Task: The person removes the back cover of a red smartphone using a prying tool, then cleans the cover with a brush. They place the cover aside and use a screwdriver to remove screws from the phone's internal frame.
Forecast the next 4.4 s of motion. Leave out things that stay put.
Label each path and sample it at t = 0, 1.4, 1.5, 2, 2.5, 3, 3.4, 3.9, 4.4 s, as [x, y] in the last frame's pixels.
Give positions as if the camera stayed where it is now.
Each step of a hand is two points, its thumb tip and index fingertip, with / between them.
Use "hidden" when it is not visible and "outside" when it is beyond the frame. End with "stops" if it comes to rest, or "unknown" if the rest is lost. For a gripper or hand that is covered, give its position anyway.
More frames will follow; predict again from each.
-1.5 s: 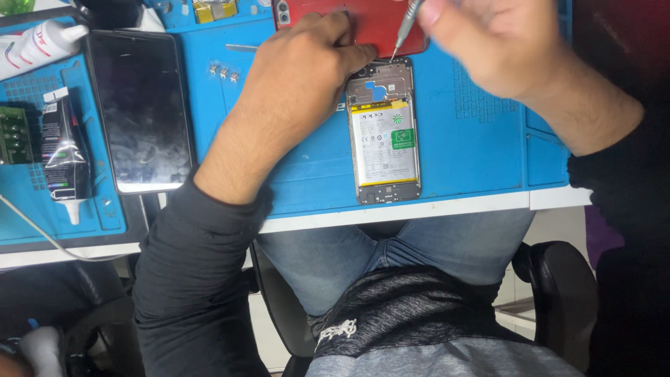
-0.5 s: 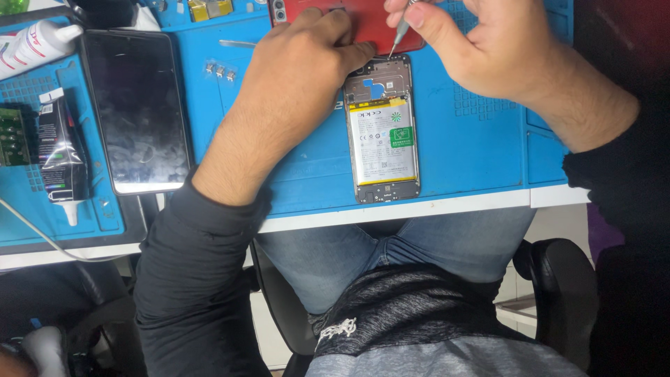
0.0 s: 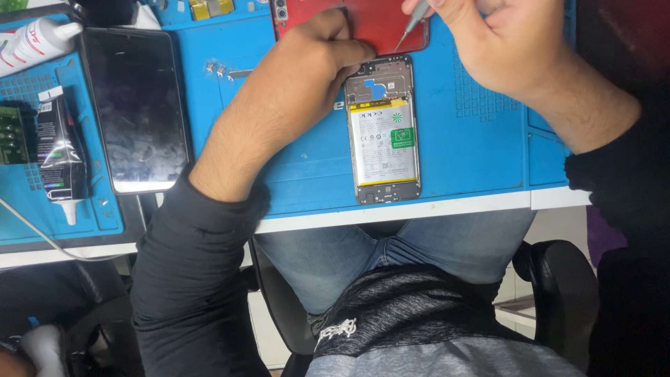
silver screwdriver with red cap: [418, 15] [413, 8] [414, 4] [426, 2] [421, 10] [431, 9] [429, 13] [436, 11] [441, 34]
metal tweezers: [242, 74] [242, 88] [239, 87] [205, 74] [200, 62] [257, 62] [258, 60] [266, 61] [272, 78]
left hand: [353, 70]/[374, 54] [354, 73]/[370, 61] [354, 73]/[371, 60] [322, 37]/[330, 24] [321, 34]/[322, 19] [367, 71]/[374, 55] [365, 73]/[372, 60] [367, 77]/[375, 64] [368, 92]/[381, 77]
right hand: outside/[430, 15] [412, 19]/[409, 9] [415, 12]/[413, 5] [424, 12]/[427, 8] [416, 30]/outside outside [451, 5]/[440, 2] [446, 10]/outside [441, 37]/outside

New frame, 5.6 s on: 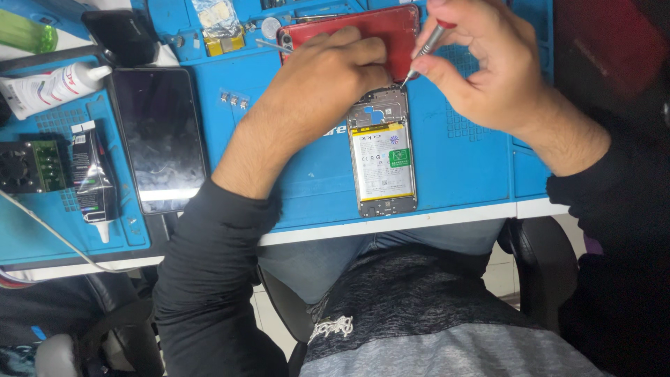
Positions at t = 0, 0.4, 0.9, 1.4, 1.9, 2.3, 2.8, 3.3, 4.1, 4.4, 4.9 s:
silver screwdriver with red cap: [428, 47] [429, 42] [429, 41] [434, 44] [431, 55] [447, 38] [489, 17] [414, 50] hidden hidden hidden
metal tweezers: [278, 47] [272, 39] [272, 50] [273, 48] [270, 56] [279, 50] [293, 40] [310, 29] hidden hidden hidden
left hand: [367, 89]/[386, 79] [366, 84]/[383, 76] [367, 89]/[386, 78] [367, 91]/[385, 78] [362, 92]/[385, 81] [359, 103]/[391, 87] [355, 90]/[372, 66] [293, 50]/[295, 38] [287, 26]/[290, 7] [291, 27]/[295, 10] [295, 27]/[297, 10]
right hand: [424, 59]/[439, 10] [418, 63]/[445, 1] [428, 55]/[452, 9] [424, 65]/[450, 15] [425, 68]/[447, 25] [447, 50]/[482, 1] [474, 49]/[463, 48] [413, 90]/[419, 80] outside [652, 76]/outside [658, 76]/outside

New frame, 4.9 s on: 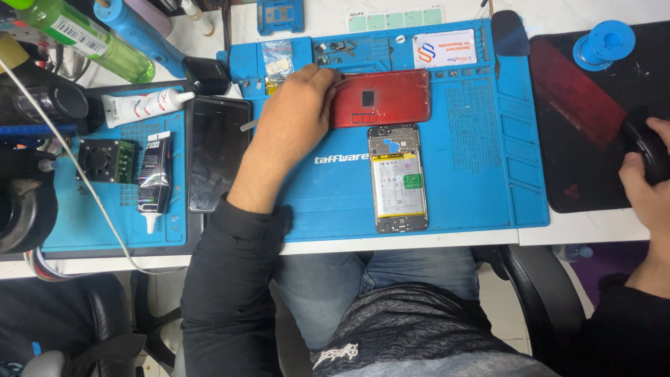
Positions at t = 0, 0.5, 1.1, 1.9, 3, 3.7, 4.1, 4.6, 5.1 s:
silver screwdriver with red cap: hidden hidden hidden outside outside outside outside [644, 109] [402, 76]
metal tweezers: hidden hidden [365, 96] [388, 120] hidden hidden hidden [367, 94] [270, 159]
left hand: [333, 89]/[336, 78] [330, 89]/[334, 78] [354, 104]/[362, 88] [388, 127]/[394, 110] [393, 122]/[377, 132] [393, 122]/[378, 133] [392, 118]/[377, 126] [333, 126]/[358, 78] [348, 144]/[360, 129]
right hand: [629, 150]/[648, 124] [629, 157]/[644, 131] [620, 145]/[648, 119] [639, 146]/[661, 128] [634, 150]/outside [633, 154]/outside [625, 148]/[643, 122] [658, 106]/outside [390, 102]/[417, 33]

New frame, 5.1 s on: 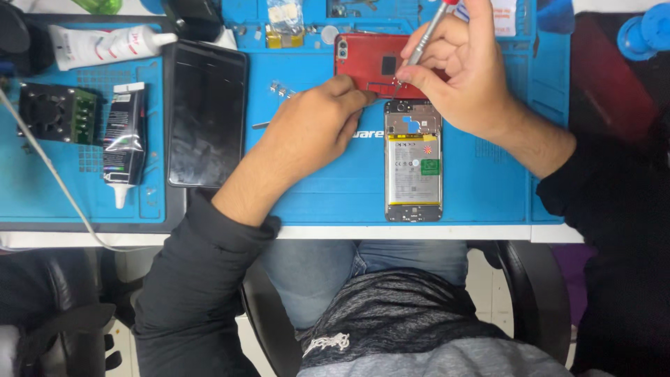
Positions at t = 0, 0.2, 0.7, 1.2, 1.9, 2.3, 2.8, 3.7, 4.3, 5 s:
silver screwdriver with red cap: [424, 40] [416, 48] [401, 74] [392, 79] [402, 69] [403, 72] [405, 63] [410, 67] stops
metal tweezers: [263, 125] [259, 127] [259, 124] [262, 123] [263, 119] [265, 119] [266, 128] [261, 115] [258, 115] [273, 110]
right hand: [405, 70]/outside [399, 79]/[437, 4] [385, 97]/[402, 51] [385, 92]/[382, 55] [402, 78]/[392, 41] [409, 69]/[394, 45] [396, 75]/[402, 26] [395, 79]/[405, 40] [423, 69]/[408, 41] [417, 62]/[409, 39]

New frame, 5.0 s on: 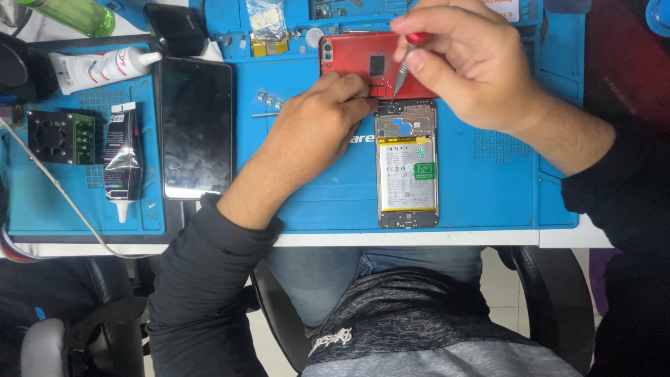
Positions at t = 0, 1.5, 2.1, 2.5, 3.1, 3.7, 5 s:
silver screwdriver with red cap: [405, 65] [400, 66] [380, 86] [389, 78] [389, 76] [388, 69] [497, 64]
metal tweezers: [268, 115] [260, 121] [261, 112] [338, 115] [258, 116] [255, 119] [348, 131]
left hand: [358, 119]/[372, 103] [356, 93]/[362, 83] [351, 93]/[360, 73] [348, 124]/[358, 111] [346, 129]/[363, 116] [347, 125]/[362, 114] [371, 71]/[378, 23]
right hand: [411, 56]/[399, 32] [395, 84]/[403, 32] [387, 99]/[361, 63] [399, 72]/[375, 52] [391, 80]/[376, 49] [383, 80]/[379, 46] [415, 124]/[413, 68]

